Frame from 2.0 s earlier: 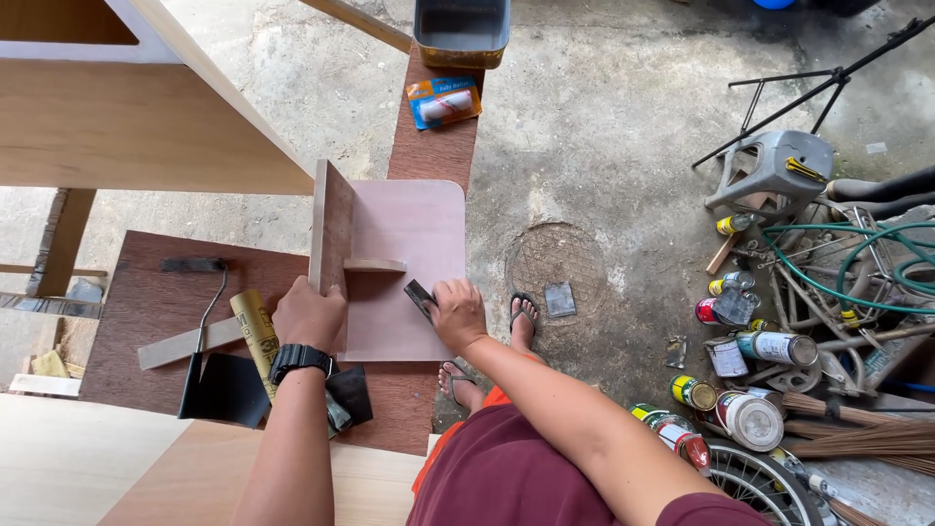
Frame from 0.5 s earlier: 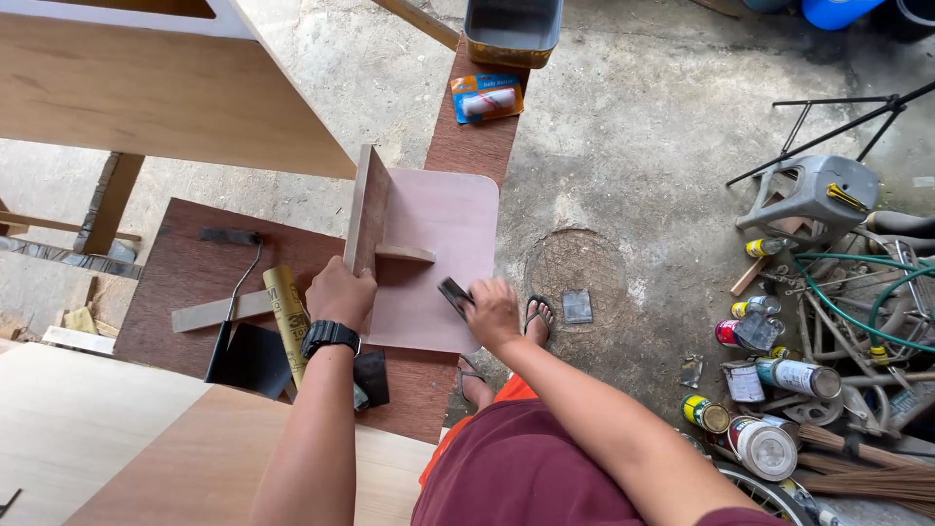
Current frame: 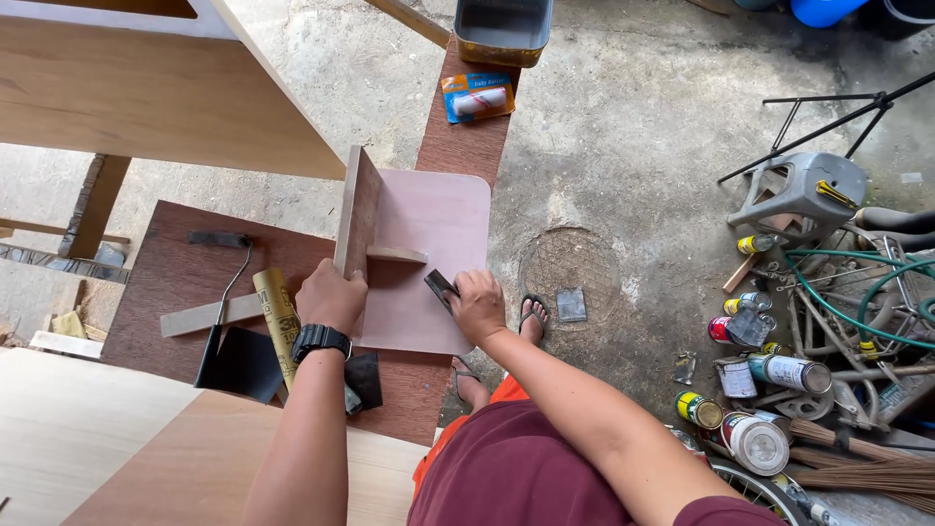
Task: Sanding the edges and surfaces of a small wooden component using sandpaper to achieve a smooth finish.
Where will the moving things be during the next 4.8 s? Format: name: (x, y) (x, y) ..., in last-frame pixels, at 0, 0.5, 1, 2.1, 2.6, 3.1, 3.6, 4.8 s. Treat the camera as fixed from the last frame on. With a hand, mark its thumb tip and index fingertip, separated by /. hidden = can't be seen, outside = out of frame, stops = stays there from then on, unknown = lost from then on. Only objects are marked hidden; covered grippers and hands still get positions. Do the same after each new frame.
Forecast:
folded dark gray sandpaper: (441, 288) (446, 295) (463, 306) (452, 287) (464, 307) (461, 293) (439, 284) (475, 277)
right hand: (443, 293)/(460, 292) (448, 300)/(463, 301) (464, 313)/(482, 315) (452, 290)/(471, 293) (464, 312)/(484, 314) (462, 298)/(480, 299) (440, 288)/(458, 288) (471, 279)/(481, 268)

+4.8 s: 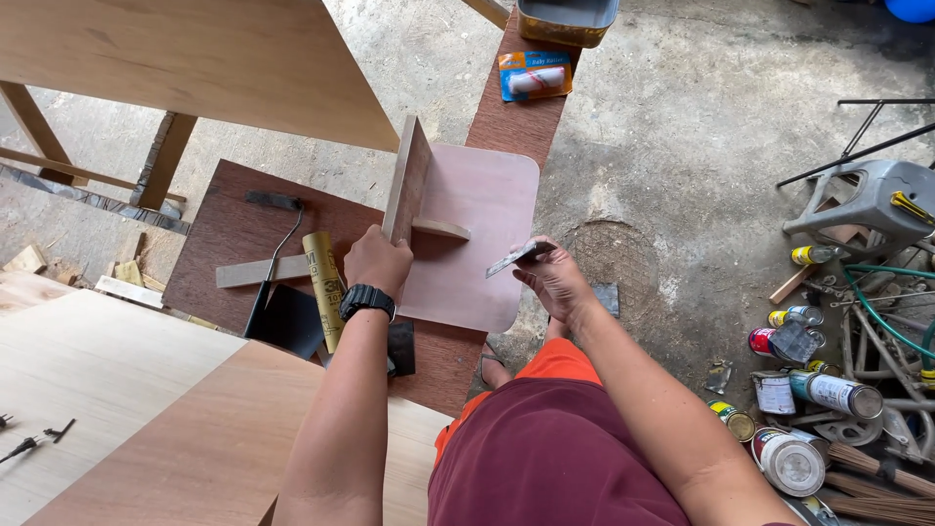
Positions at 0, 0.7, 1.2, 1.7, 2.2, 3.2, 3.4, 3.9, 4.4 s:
folded dark gray sandpaper: (519, 257) (522, 271) (512, 262) (523, 270) (510, 289) (490, 289) (506, 299) (485, 286) (497, 292)
right hand: (515, 259)/(525, 248) (525, 272)/(532, 266) (524, 289)/(516, 255) (516, 278)/(514, 263) (515, 298)/(510, 283) (494, 296)/(490, 281) (514, 309)/(504, 288) (488, 293)/(483, 275) (503, 303)/(496, 280)

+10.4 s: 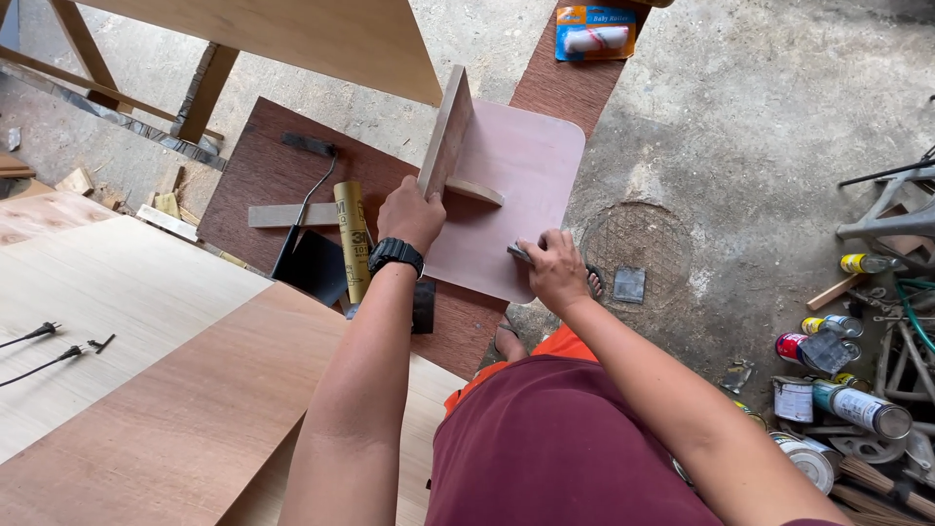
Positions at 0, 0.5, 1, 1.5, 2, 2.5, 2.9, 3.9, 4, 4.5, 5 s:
folded dark gray sandpaper: (520, 254) (536, 274) (521, 265) (518, 255) (534, 267) (538, 271) (531, 266) (519, 255) (533, 271) (539, 275) (522, 262)
right hand: (531, 257)/(523, 246) (544, 277)/(535, 266) (531, 268)/(523, 255) (527, 261)/(521, 252) (540, 270)/(534, 260) (545, 272)/(539, 265) (539, 270)/(532, 263) (528, 261)/(521, 252) (541, 277)/(533, 269) (543, 277)/(537, 271) (527, 266)/(522, 259)

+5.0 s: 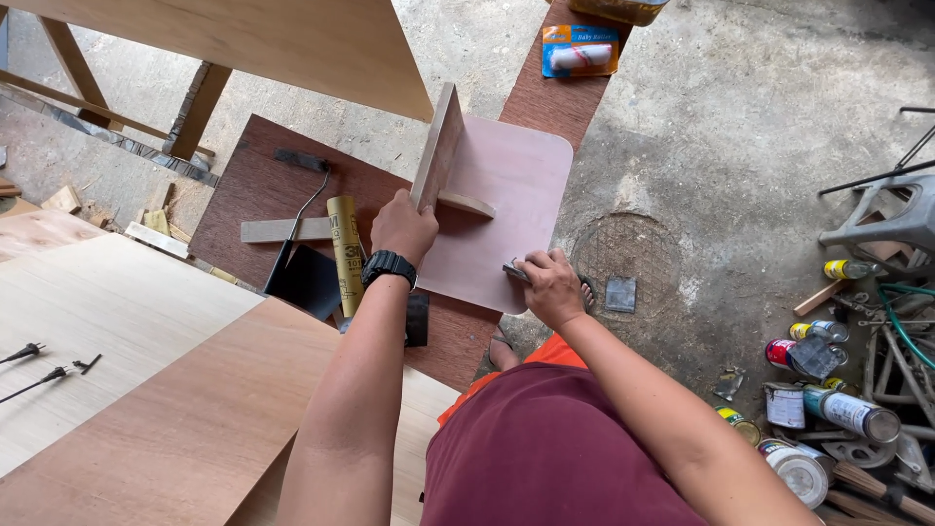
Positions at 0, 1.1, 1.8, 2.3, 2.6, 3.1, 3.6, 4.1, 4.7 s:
right hand: (521, 275)/(517, 269) (530, 264)/(526, 260) (534, 276)/(529, 270) (521, 270)/(518, 267) (525, 274)/(520, 270) (527, 275)/(522, 271) (538, 284)/(532, 281) (524, 273)/(520, 270) (532, 277)/(527, 275)

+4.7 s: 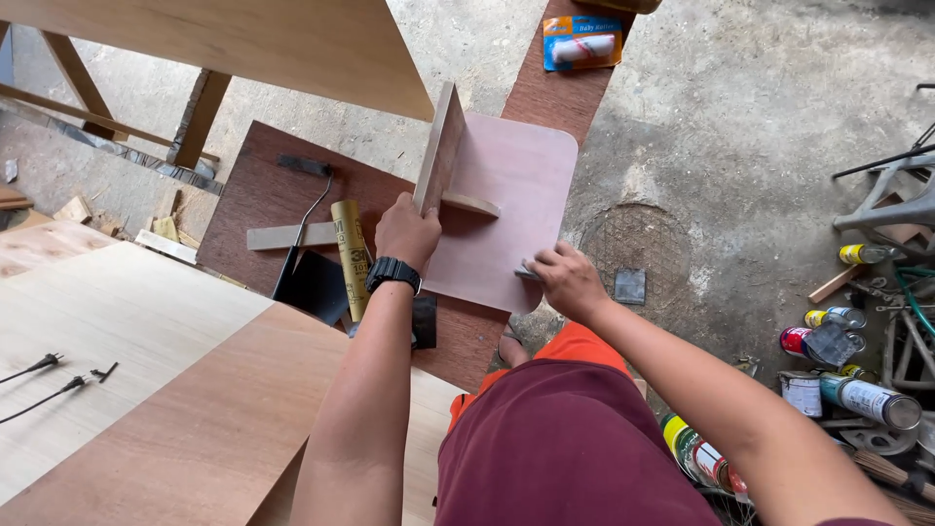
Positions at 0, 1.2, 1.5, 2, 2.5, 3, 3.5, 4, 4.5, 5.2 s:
folded dark gray sandpaper: (527, 273) (539, 281) (532, 269) (537, 277) (587, 243) (572, 255) (581, 254) (566, 248) (564, 243) (562, 258)
right hand: (537, 276)/(533, 273) (548, 286)/(543, 281) (543, 271)/(539, 264) (548, 284)/(544, 278) (583, 228)/(582, 229) (569, 240)/(564, 230) (570, 236)/(577, 224) (554, 246)/(559, 246) (553, 236)/(565, 242) (553, 249)/(565, 256)

